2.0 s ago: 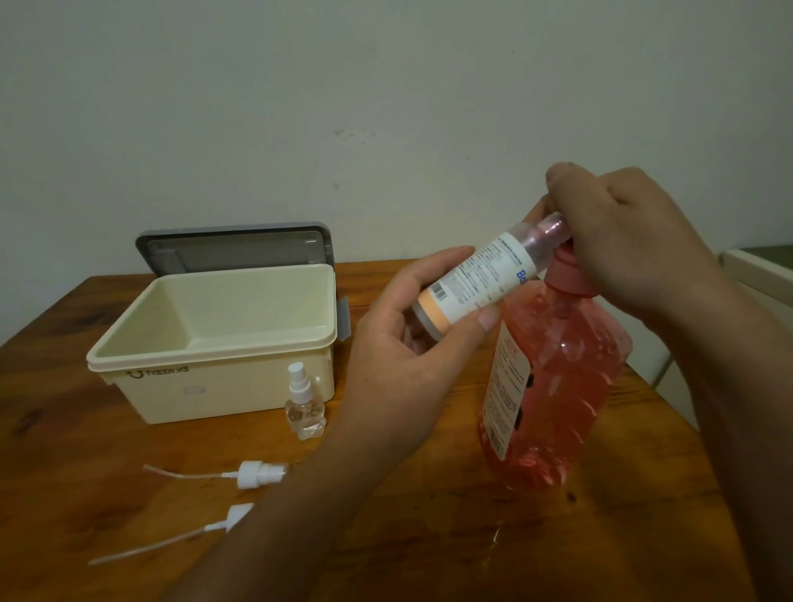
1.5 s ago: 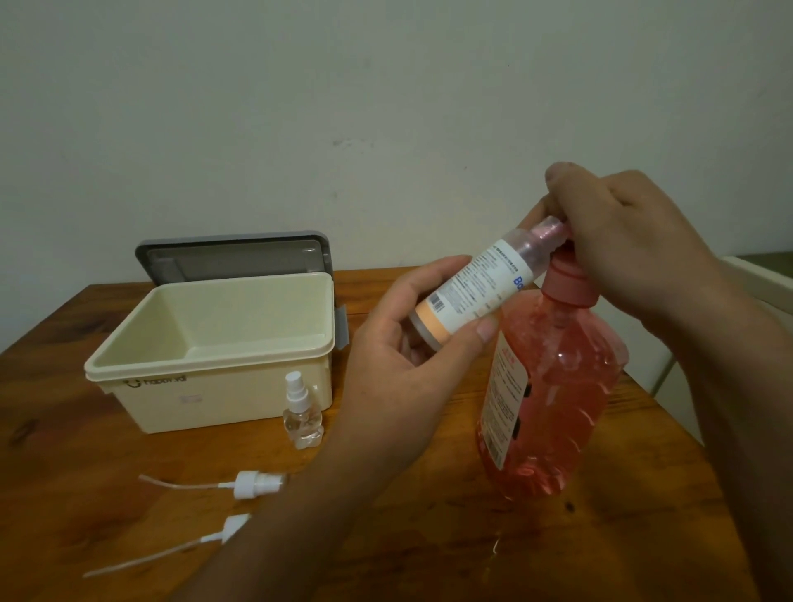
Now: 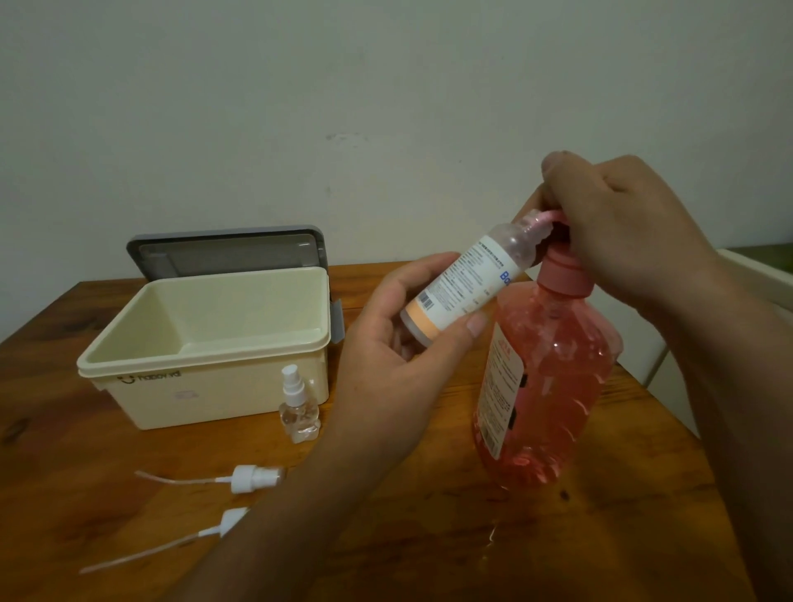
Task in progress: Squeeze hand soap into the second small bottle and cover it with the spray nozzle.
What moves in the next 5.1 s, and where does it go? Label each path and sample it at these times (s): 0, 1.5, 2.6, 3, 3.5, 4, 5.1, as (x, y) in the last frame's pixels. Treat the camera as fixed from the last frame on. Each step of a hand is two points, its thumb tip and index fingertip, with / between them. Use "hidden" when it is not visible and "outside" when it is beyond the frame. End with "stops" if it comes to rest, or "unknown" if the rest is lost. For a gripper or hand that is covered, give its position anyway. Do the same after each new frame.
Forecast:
right hand: (551, 160)/(520, 241) (537, 134)/(506, 252) (541, 104)/(515, 252) (541, 110)/(502, 251) (548, 94)/(490, 236) (536, 100)/(484, 238) (528, 127)/(488, 249)

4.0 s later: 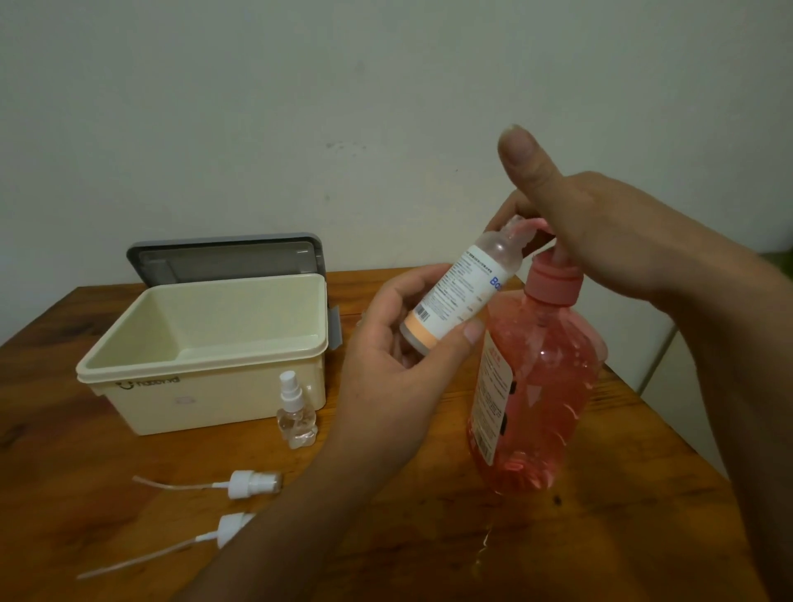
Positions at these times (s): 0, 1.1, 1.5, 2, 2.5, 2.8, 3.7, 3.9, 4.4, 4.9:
small bottle with white and orange label: (463, 289) (468, 299) (463, 299) (467, 300) (474, 304) (464, 306) (392, 329) (375, 335) (345, 361) (337, 377)
left hand: (483, 332)/(462, 271) (485, 339)/(465, 278) (481, 339)/(460, 275) (484, 339)/(464, 277) (484, 339)/(467, 285) (476, 340)/(458, 289) (411, 376)/(385, 314) (399, 369)/(366, 318) (364, 394)/(343, 338) (351, 422)/(331, 358)
right hand: (525, 124)/(477, 251) (518, 148)/(482, 261) (514, 146)/(473, 256) (520, 143)/(479, 256) (518, 136)/(479, 248) (531, 122)/(485, 221) (457, 231)/(460, 172) (407, 302)/(430, 216) (333, 375)/(344, 318) (326, 385)/(323, 351)

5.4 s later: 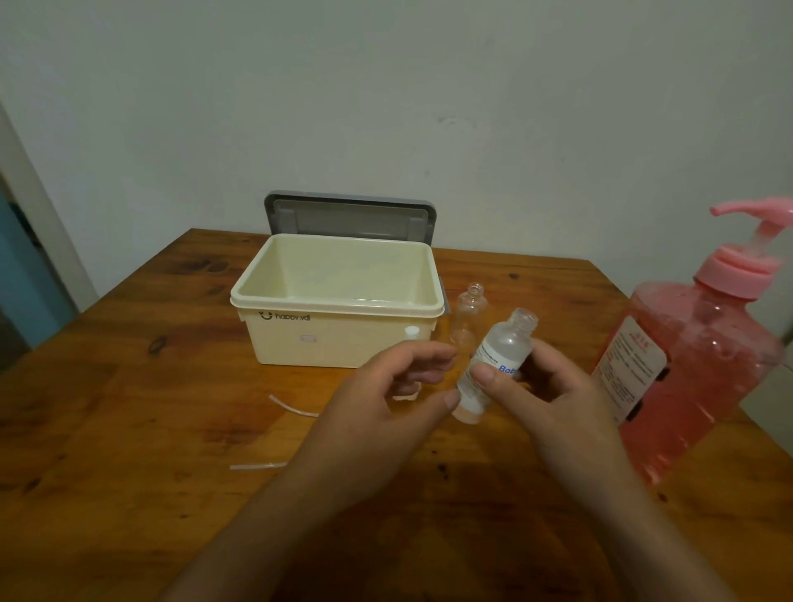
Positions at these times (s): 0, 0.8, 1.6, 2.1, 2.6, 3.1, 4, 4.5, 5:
small bottle with white and orange label: (493, 367) (470, 401) (469, 406) (462, 414) stops
white spray nozzle with long tube: (260, 467) (369, 458) (418, 366) (433, 289) (450, 256) (481, 331) (480, 355) stops
left hand: (457, 391)/(460, 345) (398, 472)/(408, 449) (416, 369)/(434, 333) (414, 253)/(426, 227) (427, 219)/(433, 195) (471, 310)/(482, 288) (490, 378)/(492, 326) (475, 380)/(478, 331) (482, 380)/(487, 346)
right hand: (484, 377)/(475, 344) (455, 408)/(460, 378) (457, 419)/(457, 384) (449, 430)/(447, 391) (449, 431)/(449, 392) (445, 428)/(447, 389) (447, 427)/(444, 390) (444, 422)/(443, 390) (443, 422)/(442, 390)

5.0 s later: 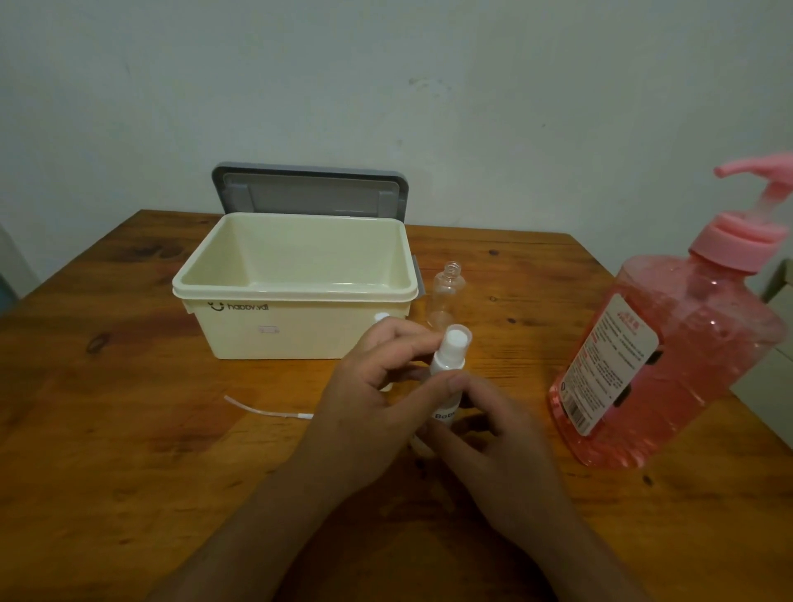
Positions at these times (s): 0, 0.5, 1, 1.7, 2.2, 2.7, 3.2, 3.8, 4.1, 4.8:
small bottle with white and orange label: (440, 412) (441, 411) (440, 412) (436, 408) (435, 408) (435, 410) (440, 414) (333, 343) (331, 348) (332, 356)
white spray nozzle with long tube: (451, 351) (452, 349) (450, 351) (448, 356) (449, 358) (446, 356) (452, 358) (326, 272) (324, 285) (325, 301)
left hand: (458, 373)/(463, 334) (453, 375)/(464, 334) (454, 378)/(457, 340) (470, 382)/(462, 344) (470, 386)/(460, 344) (466, 384)/(457, 347) (453, 383)/(458, 335) (329, 294)/(328, 255) (329, 299)/(321, 266) (340, 312)/(328, 280)
right hand: (417, 420)/(416, 382) (422, 419)/(414, 378) (419, 419)/(413, 384) (417, 424)/(416, 392) (416, 424)/(414, 397) (415, 425)/(412, 392) (421, 420)/(412, 389) (444, 400)/(422, 369) (444, 399)/(424, 367) (446, 403)/(428, 361)

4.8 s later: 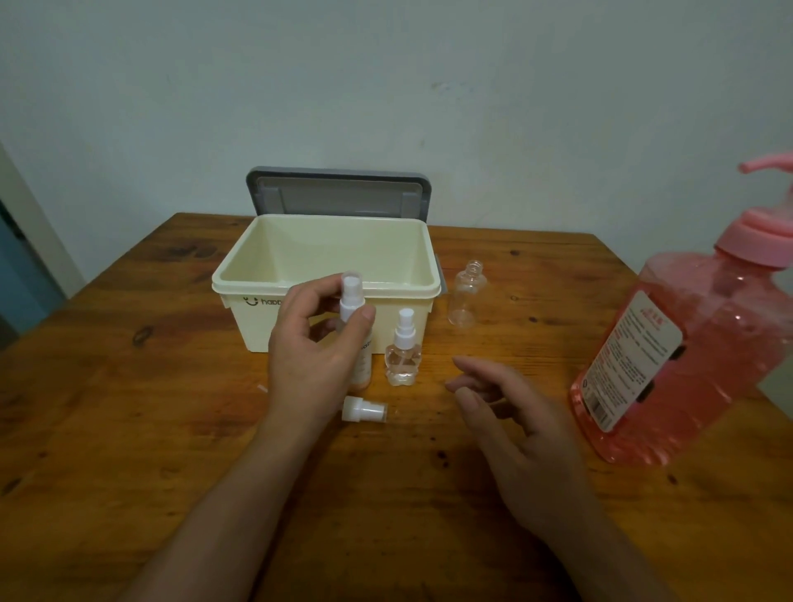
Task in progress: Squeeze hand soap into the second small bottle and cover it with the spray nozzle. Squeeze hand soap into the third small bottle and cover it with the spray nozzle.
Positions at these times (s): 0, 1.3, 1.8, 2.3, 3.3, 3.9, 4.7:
clear round small bottle: (467, 294) hidden hidden hidden (597, 268) (673, 212) (684, 211)

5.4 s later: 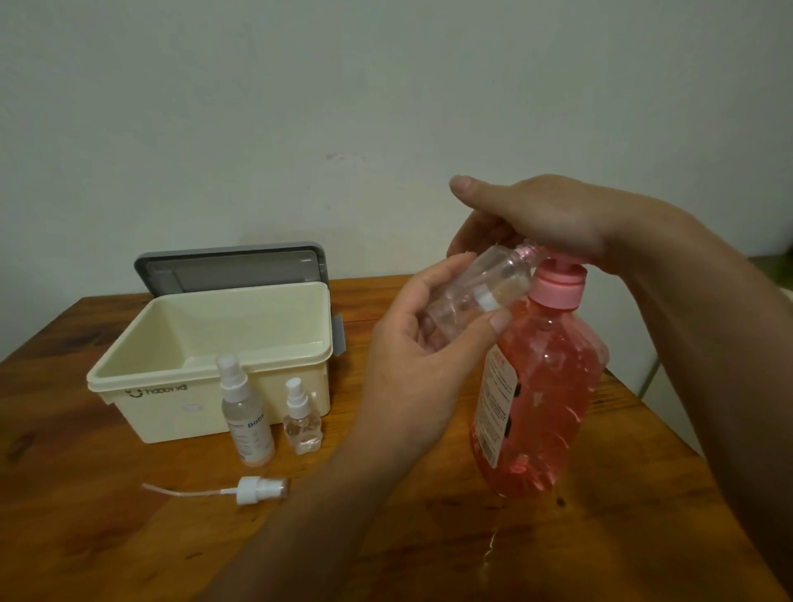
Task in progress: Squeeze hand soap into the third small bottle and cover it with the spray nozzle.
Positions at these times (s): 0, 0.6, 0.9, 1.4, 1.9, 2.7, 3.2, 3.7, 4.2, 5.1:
right hand: (454, 181)/(456, 259) (447, 200)/(455, 257) (438, 203)/(451, 260) (440, 191)/(456, 259) (435, 220)/(455, 266) (435, 204)/(455, 252) (438, 209)/(459, 257) (437, 205)/(455, 254) (439, 210)/(457, 258) (440, 222)/(457, 266)

